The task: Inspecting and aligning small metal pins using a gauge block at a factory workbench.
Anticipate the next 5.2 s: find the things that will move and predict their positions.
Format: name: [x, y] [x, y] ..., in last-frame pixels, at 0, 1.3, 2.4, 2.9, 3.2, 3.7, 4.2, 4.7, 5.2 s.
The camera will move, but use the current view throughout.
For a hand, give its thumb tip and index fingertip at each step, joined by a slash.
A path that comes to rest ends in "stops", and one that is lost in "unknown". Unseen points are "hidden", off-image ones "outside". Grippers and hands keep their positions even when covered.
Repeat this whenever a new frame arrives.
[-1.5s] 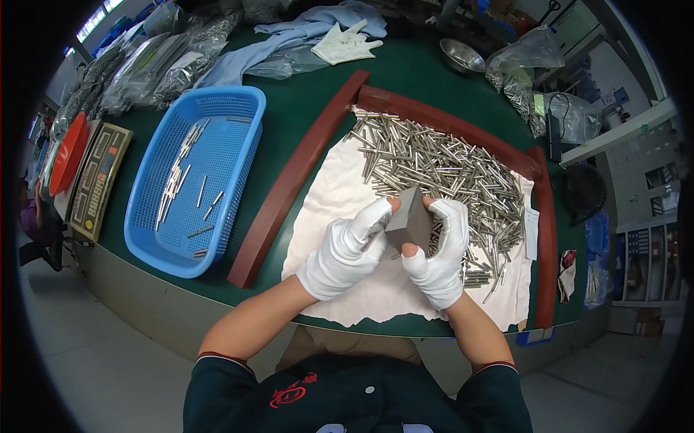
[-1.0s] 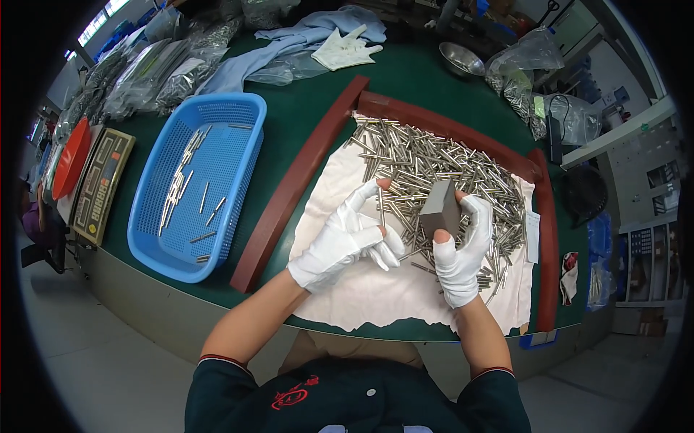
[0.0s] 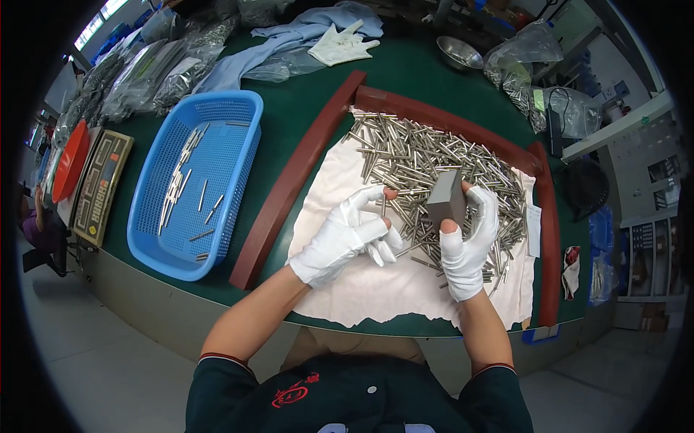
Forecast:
gray rectangular block: [447, 200] [462, 194] [414, 227] [414, 233] [409, 239] [416, 234] [439, 204] [470, 188] [465, 188]
small steel pin: [384, 209] [383, 219] [391, 212] [389, 221] [391, 225] [394, 232] [397, 239] [369, 188] [361, 186]
left hand: [382, 224]/[389, 196] [389, 241]/[389, 200] [380, 223]/[381, 229] [375, 215]/[370, 220] [377, 223]/[373, 224] [384, 241]/[381, 239] [383, 233]/[380, 232] [342, 189]/[348, 193] [339, 192]/[344, 194]
right hand: [428, 219]/[462, 188] [449, 210]/[476, 185] [417, 256]/[420, 203] [417, 262]/[419, 208] [413, 266]/[412, 213] [417, 262]/[419, 213] [432, 231]/[449, 188] [457, 205]/[483, 177] [454, 205]/[480, 177]

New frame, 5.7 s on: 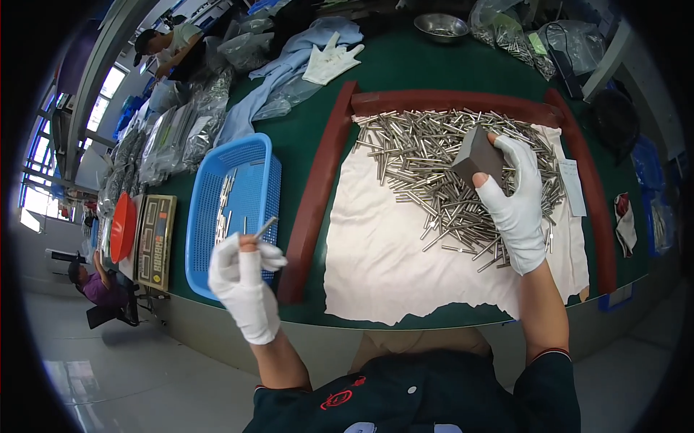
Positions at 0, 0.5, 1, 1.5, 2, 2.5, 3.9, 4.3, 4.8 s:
gray rectangular block: [477, 157] [474, 154] [473, 157] [462, 170] [432, 199] [421, 212] hidden [419, 220] [420, 217]
small steel pin: hidden hidden hidden [356, 181] [376, 206] [389, 210] [395, 207] stops
left hand: [244, 238]/[247, 233] [249, 225]/[246, 217] [409, 212]/[408, 212] [358, 190]/[363, 180] [380, 227]/[377, 187] [388, 231]/[386, 189] [392, 233]/[388, 191] [394, 235]/[394, 192] [397, 237]/[396, 192]
right hand: [469, 178]/[490, 142] [467, 173]/[487, 137] [462, 177]/[487, 141] [451, 195]/[472, 152] [432, 228]/[442, 177] [423, 241]/[429, 187] unknown

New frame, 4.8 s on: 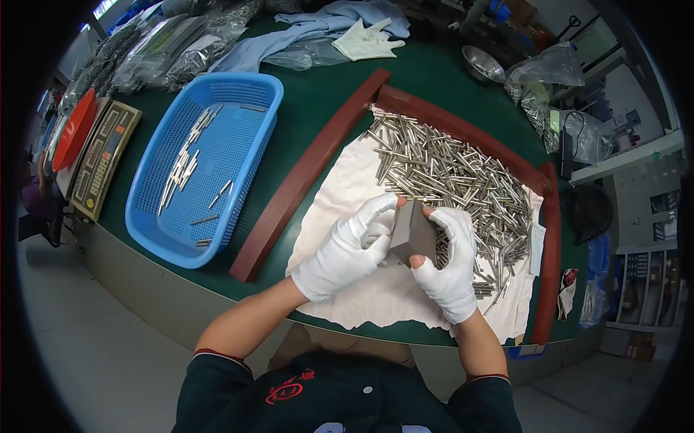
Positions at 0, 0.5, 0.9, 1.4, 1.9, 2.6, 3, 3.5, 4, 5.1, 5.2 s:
gray rectangular block: [413, 233] [414, 234] [416, 230] [415, 234] [417, 229] [433, 223] [417, 237] [414, 243] hidden [418, 244] [418, 252]
right hand: [403, 257]/[426, 215] [403, 259]/[427, 215] [404, 255]/[429, 213] [401, 257]/[431, 214] [400, 257]/[433, 214] [414, 245]/[450, 210] [398, 266]/[433, 218] [396, 271]/[430, 219] unknown

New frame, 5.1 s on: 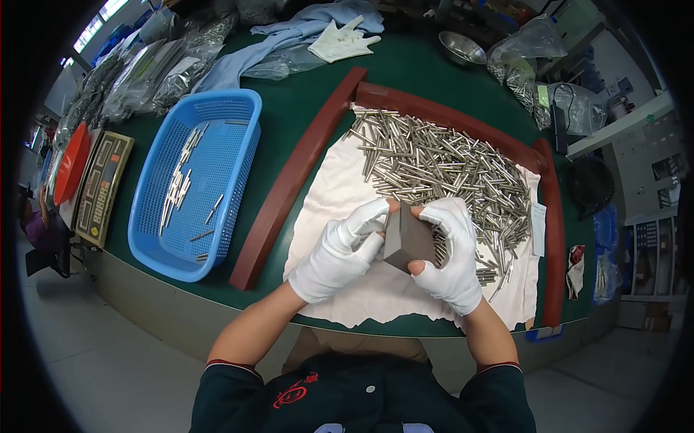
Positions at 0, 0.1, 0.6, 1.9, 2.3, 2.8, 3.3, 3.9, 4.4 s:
gray rectangular block: [409, 237] [409, 245] [432, 227] [435, 221] [436, 224] [448, 215] [455, 205] [464, 197] [461, 201]
small steel pin: [387, 222] [382, 218] [371, 205] [372, 213] [366, 213] hidden hidden hidden hidden
left hand: [373, 239]/[389, 203] [373, 238]/[382, 196] [368, 223]/[375, 180] [372, 218]/[384, 208] [363, 212]/[378, 218] [272, 236]/[284, 212] [165, 220]/[173, 202] [368, 238]/[374, 233] [383, 237]/[383, 234]
right hand: [394, 271]/[416, 217] [399, 279]/[415, 219] [434, 261]/[437, 203] [435, 249]/[443, 201] [434, 249]/[443, 203] [448, 237]/[453, 195] [465, 231]/[461, 188] [463, 212]/[471, 179] [454, 218]/[470, 182]

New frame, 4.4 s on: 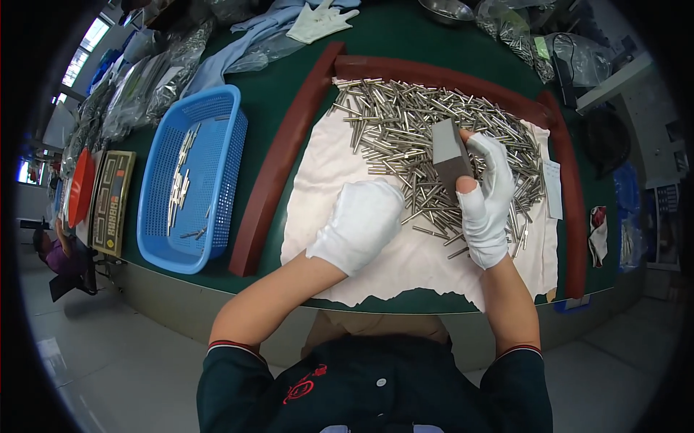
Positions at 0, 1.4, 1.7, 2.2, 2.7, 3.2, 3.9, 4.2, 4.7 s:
gray rectangular block: [452, 158] [406, 189] [403, 185] [400, 191] [399, 195] [398, 201] [397, 203] [400, 200] [403, 201]
left hand: [381, 208]/[381, 205] [376, 203]/[369, 150] [377, 208]/[373, 155] [375, 206]/[376, 155] [375, 205]/[374, 158] [375, 205]/[376, 158] [374, 201]/[373, 156] [371, 201]/[377, 162] [369, 198]/[383, 160]
right hand: [444, 177]/[463, 137] [396, 221]/[418, 166] [393, 218]/[418, 165] [384, 227]/[416, 168] [385, 231]/[414, 169] [384, 237]/[413, 172] [382, 239]/[411, 175] stops

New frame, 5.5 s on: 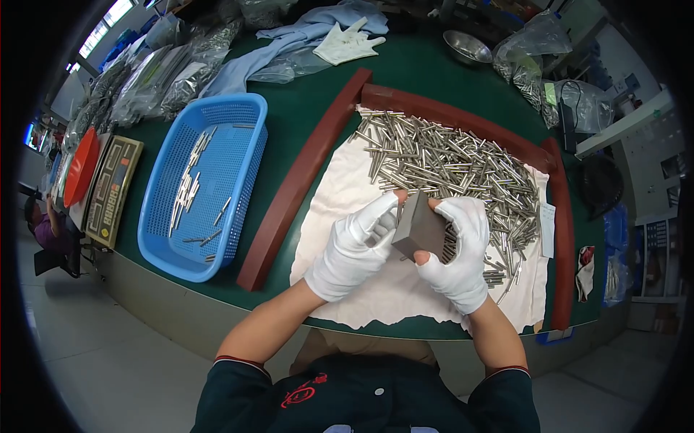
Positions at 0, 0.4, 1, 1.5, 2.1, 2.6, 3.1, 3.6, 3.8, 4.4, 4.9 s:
gray rectangular block: [419, 227] [418, 233] [424, 227] [418, 228] [445, 206] [425, 221] [419, 228] [422, 225] stops
small steel pin: [399, 212] [401, 215] [400, 217] [397, 223] [386, 203] [391, 204] [395, 208] [399, 214] stops
left hand: [386, 231]/[400, 191] [386, 232]/[402, 194] [390, 240]/[397, 197] [390, 240]/[394, 203] [392, 226]/[379, 181] [395, 228]/[380, 183] [394, 238]/[391, 186] [389, 237]/[395, 192] [391, 238]/[395, 194] stops
right hand: [403, 256]/[431, 208] [406, 255]/[434, 208] [404, 255]/[437, 210] [402, 256]/[436, 210] [429, 224]/[461, 194] [413, 243]/[438, 201] [408, 253]/[426, 210] [408, 251]/[432, 207] [408, 244]/[434, 203] [406, 253]/[430, 208] [410, 247]/[433, 206]

